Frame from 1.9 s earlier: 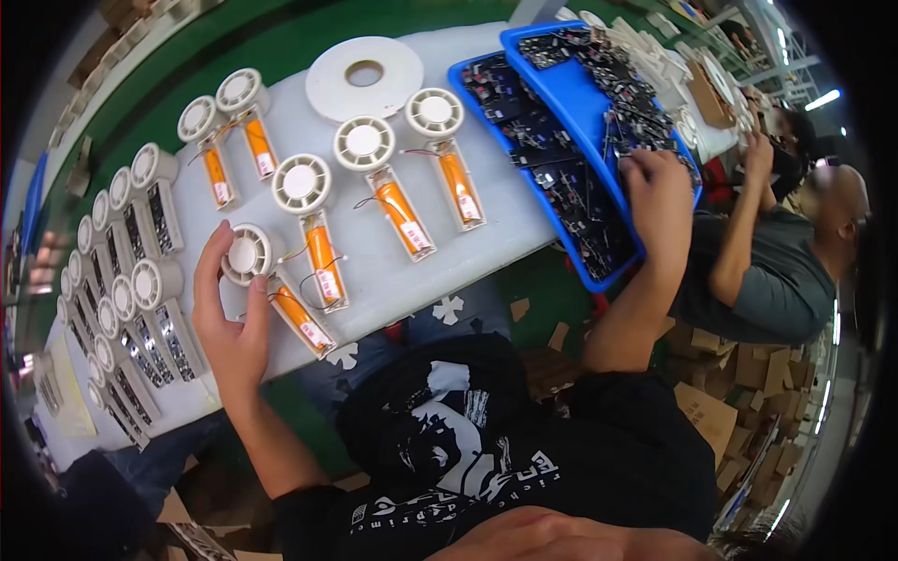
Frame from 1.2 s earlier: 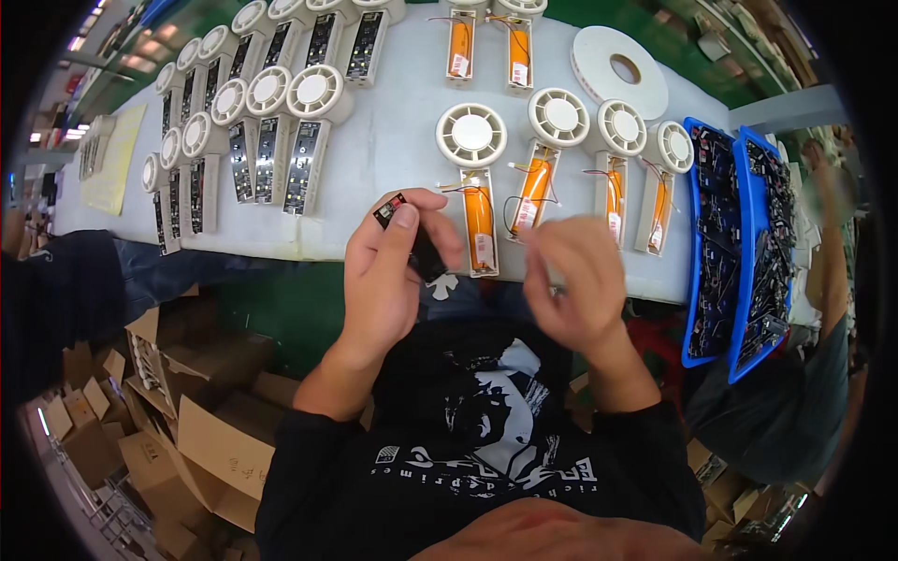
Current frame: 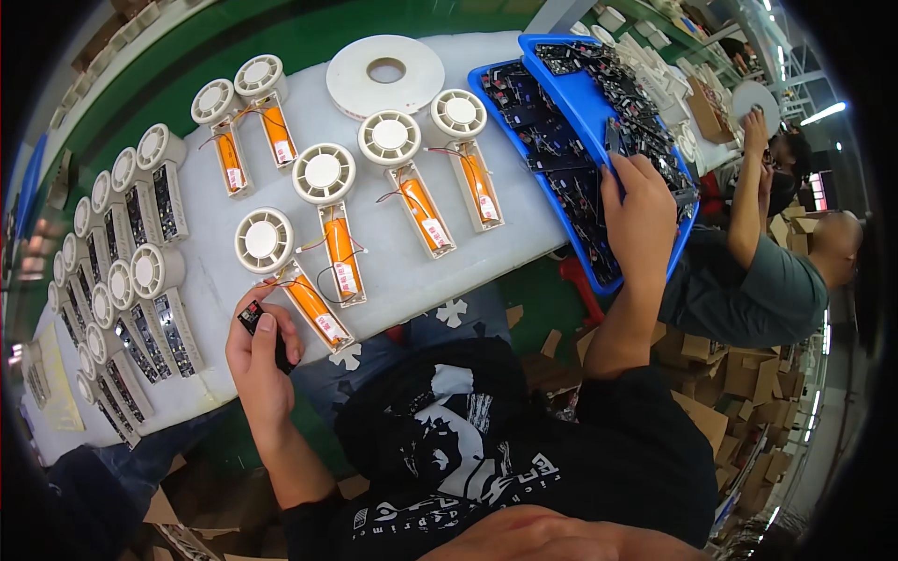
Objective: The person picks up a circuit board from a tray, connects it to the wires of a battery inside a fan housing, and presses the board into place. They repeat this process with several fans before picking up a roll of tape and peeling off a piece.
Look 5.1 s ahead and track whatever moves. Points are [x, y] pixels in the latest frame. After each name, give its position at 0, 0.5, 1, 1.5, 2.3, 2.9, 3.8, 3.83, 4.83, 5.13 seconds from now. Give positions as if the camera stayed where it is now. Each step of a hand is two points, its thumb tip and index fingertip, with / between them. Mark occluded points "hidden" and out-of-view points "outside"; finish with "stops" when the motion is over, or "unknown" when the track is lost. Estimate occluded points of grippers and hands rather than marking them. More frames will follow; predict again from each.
narrow black circuit board: [267, 337] [265, 337] [269, 335] [267, 335] [264, 323] [286, 321] [300, 325] [300, 325] [300, 323] [283, 336]
blue plastic tray of circuit boards: [620, 137] [601, 136] [600, 129] [575, 110] [567, 133] stops
left hand: [265, 312]/[269, 281] [266, 315]/[268, 283] [273, 315]/[273, 285] [271, 314]/[275, 295] [273, 316]/[267, 265] [266, 304]/[279, 265] [290, 305]/[292, 271] [290, 305]/[292, 273] [302, 324]/[310, 302] [272, 313]/[286, 289]
right hand: [602, 168]/[613, 154] [615, 220]/[623, 188] [582, 196]/[588, 174] [562, 171]/[571, 150] [316, 278]/[301, 265] [316, 296]/[298, 286] [301, 281]/[295, 276] [303, 280]/[292, 274] [275, 283]/[258, 279] [279, 289]/[270, 275]

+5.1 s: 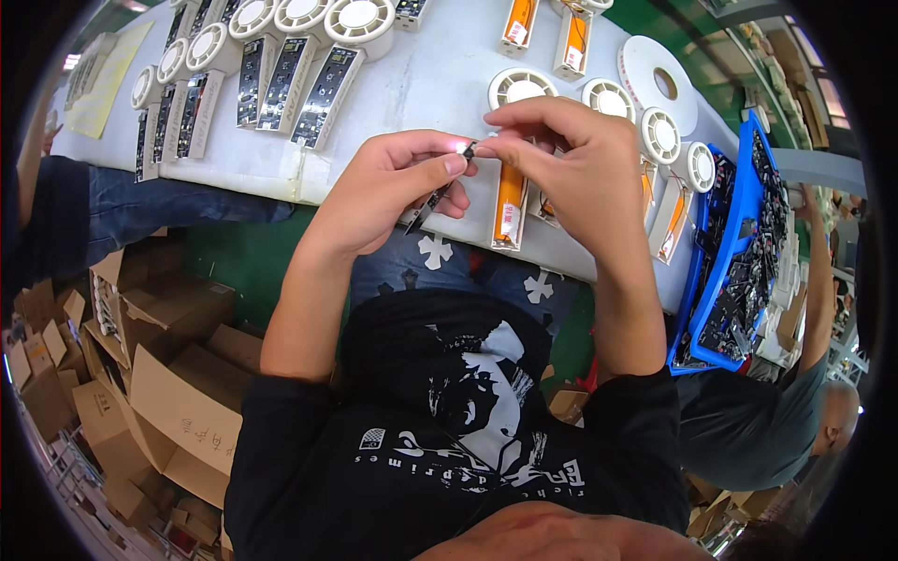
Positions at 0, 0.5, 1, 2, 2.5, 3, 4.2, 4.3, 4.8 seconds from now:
white handheld fan housing with orange battery: [515, 154] [515, 154] [515, 154] [515, 154] [515, 154] [515, 154] [484, 144] [485, 143] [481, 149]
narrow black circuit board: [439, 189] [443, 184] [447, 191] [441, 189] [438, 193] [492, 223] [507, 223] stops
left hand: [456, 161]/[478, 154] [456, 150]/[476, 147] [468, 157]/[479, 141] [468, 166]/[478, 153] [471, 170]/[483, 160] [491, 208]/[505, 160] [476, 149]/[506, 102] [475, 150]/[506, 103] [477, 146]/[499, 107]
right hand: [494, 149]/[496, 131] [498, 158]/[493, 141] [495, 151]/[498, 146] [499, 159]/[496, 140] [495, 162]/[485, 142] [514, 207]/[520, 164] [494, 223]/[520, 204] [495, 220]/[519, 203] [499, 236]/[521, 194]

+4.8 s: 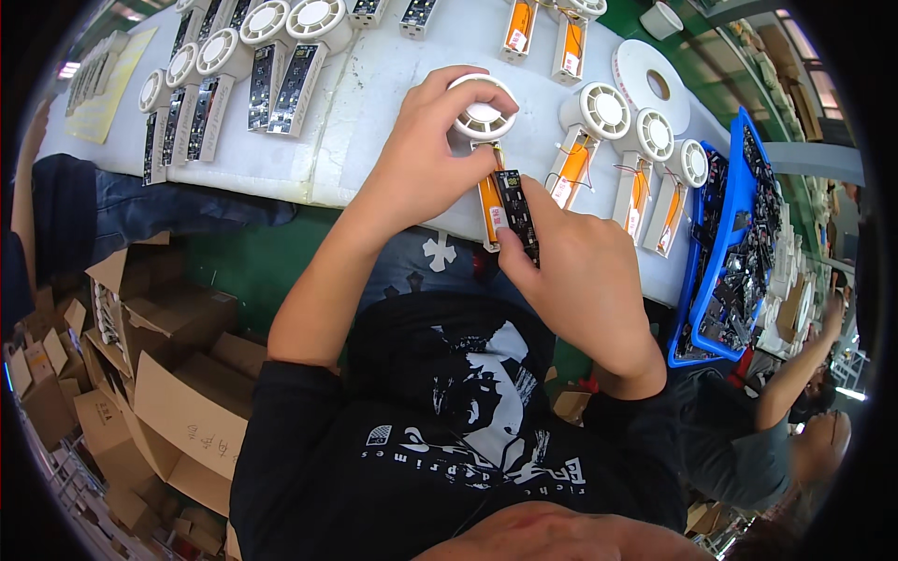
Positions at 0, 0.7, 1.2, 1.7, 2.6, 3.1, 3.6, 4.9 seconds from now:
white handheld fan housing with orange battery: [485, 151] [495, 152] [488, 146] [478, 140] [354, 64] [347, 83] stops
white handheld fan housing with orange battery: [584, 143] [584, 143] [584, 143] [584, 143] [584, 143] [584, 143] [584, 143] [536, 123]
white handheld fan housing with orange battery: [659, 18] [659, 18] [659, 18] [659, 18] [659, 18] outside outside [658, 75]
narrow black circuit board: [516, 216] [520, 186] [492, 186] [472, 181] [346, 83] [341, 109] stops
left hand: [482, 149]/[502, 111] [478, 145]/[496, 75] [481, 168]/[466, 68] [472, 152]/[467, 59] [351, 106]/[325, 56] outside outside [639, 64]/[661, 56]
right hand: [506, 234]/[525, 194] [510, 205]/[528, 178] [479, 213]/[499, 173] [460, 243]/[480, 160] [590, 237]/[595, 226] [589, 254]/[595, 246] [580, 243]/[592, 234] [487, 211]/[494, 195]

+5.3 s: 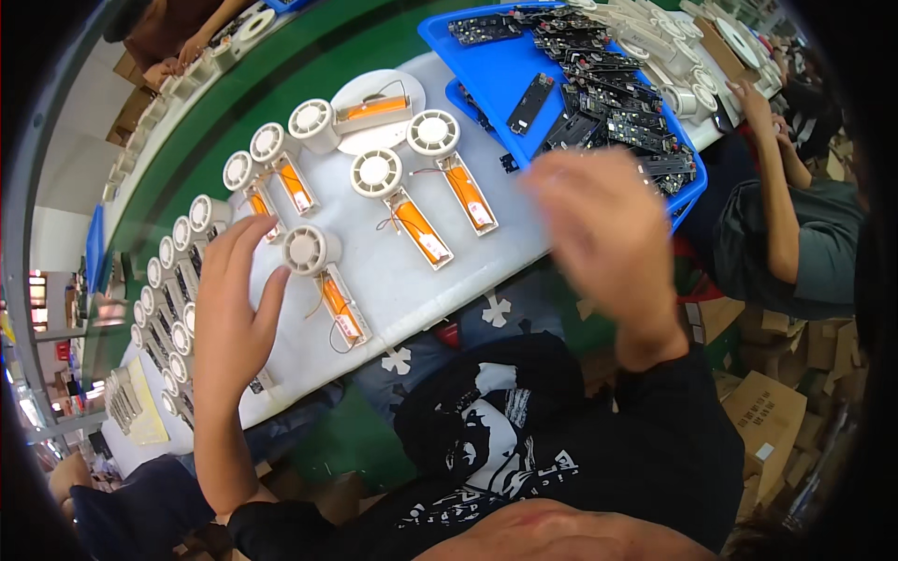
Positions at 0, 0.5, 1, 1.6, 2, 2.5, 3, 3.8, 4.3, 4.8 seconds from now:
narrow black circuit board: hidden [640, 186] [313, 369] [331, 316] [332, 313] [332, 342] [327, 319] [329, 331] [325, 318] [323, 322]
left hand: [281, 267]/[274, 215] [319, 293]/[295, 256] [323, 360]/[322, 343] [355, 311]/[338, 309] [346, 301]/[337, 301] [325, 322]/[345, 299] [306, 306]/[324, 278] [331, 321]/[334, 295] [343, 323]/[304, 273] [345, 319]/[298, 274]
right hand: [545, 221]/[528, 198] [609, 214]/[617, 205] [364, 318]/[347, 304] [323, 274]/[317, 264] [337, 285]/[328, 278] [333, 270]/[326, 260] [333, 284]/[319, 278] [335, 299]/[320, 293] [332, 296]/[310, 289] [326, 303]/[318, 292]

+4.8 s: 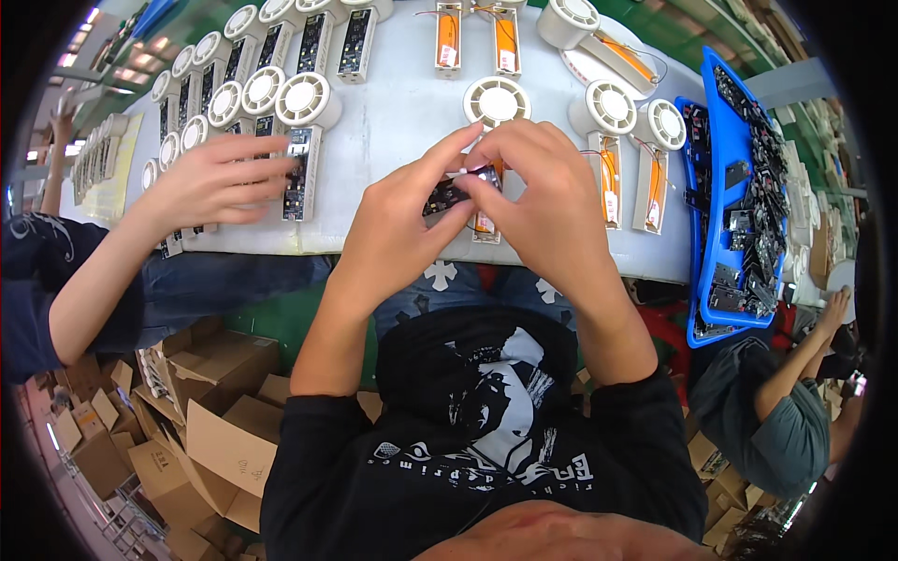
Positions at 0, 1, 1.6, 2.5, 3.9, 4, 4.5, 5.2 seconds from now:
white handheld fan housing with orange battery: [492, 147] [492, 147] [492, 147] [492, 155] [503, 165] stops
narrow black circuit board: [456, 191] [436, 176] [431, 192] [547, 194] [545, 168] [538, 191] [521, 215] [532, 197]
left hand: [475, 203]/[473, 124] [439, 161]/[460, 152] [444, 175]/[463, 170] [496, 128]/[527, 90] [499, 161]/[509, 121] [496, 160]/[504, 127] [472, 175]/[492, 160] [469, 172]/[484, 145]
right hand: [478, 174]/[484, 157] [469, 160]/[471, 148] [473, 158]/[466, 139] [552, 199]/[550, 180] [524, 181]/[545, 165] [516, 198]/[547, 193] [501, 224]/[538, 225] [519, 219]/[541, 184]

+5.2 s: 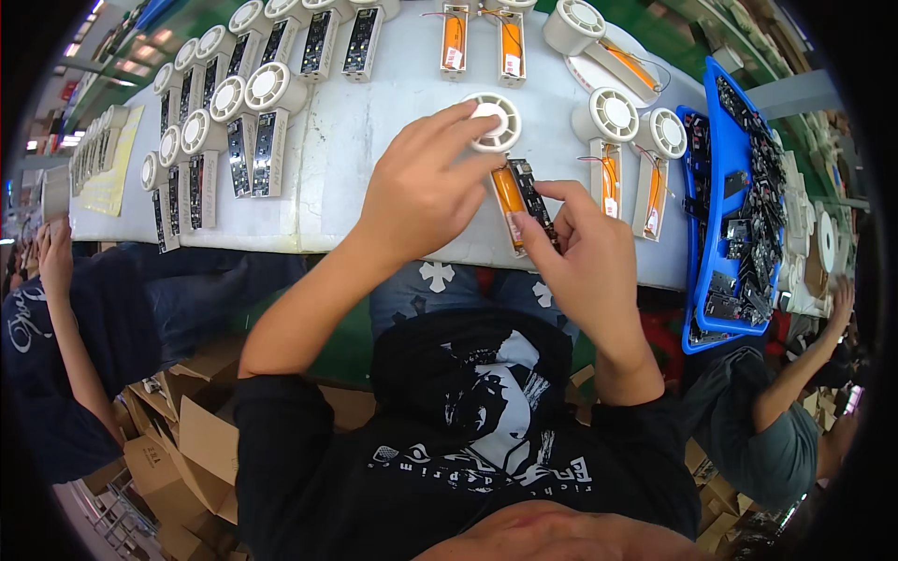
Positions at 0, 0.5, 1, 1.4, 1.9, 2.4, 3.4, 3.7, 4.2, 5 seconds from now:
white handheld fan housing with orange battery: [502, 165] [501, 165] [487, 141] [461, 134] [301, 133] [298, 148] stops
white handheld fan housing with orange battery: hidden hidden hidden hidden hidden outside outside [524, 165] [547, 161] [547, 161]
white handheld fan housing with orange battery: hidden hidden [707, 23] [707, 23] [707, 23] [707, 23] [707, 23] [707, 23] [683, 2] [693, 62]
narrow black circuit board: [533, 201] [513, 203] [480, 165] [448, 166] [293, 167] [296, 175] stops
left hand: [470, 174]/[486, 146] [503, 180]/[463, 89] [485, 184]/[465, 139] [449, 187]/[427, 160] [309, 175]/[284, 156] [275, 93]/[261, 82] outside [484, 146]/[519, 161] [657, 13]/outside [677, 75]/[644, 26]
right hand: [520, 222]/[541, 187] [524, 264]/[528, 209] [485, 244]/[492, 184] [526, 228]/[517, 209] [522, 239]/[510, 226] [527, 262]/[516, 250] [523, 270]/[521, 252] [557, 275]/[560, 267] [542, 282]/[543, 268] [521, 283]/[527, 259]

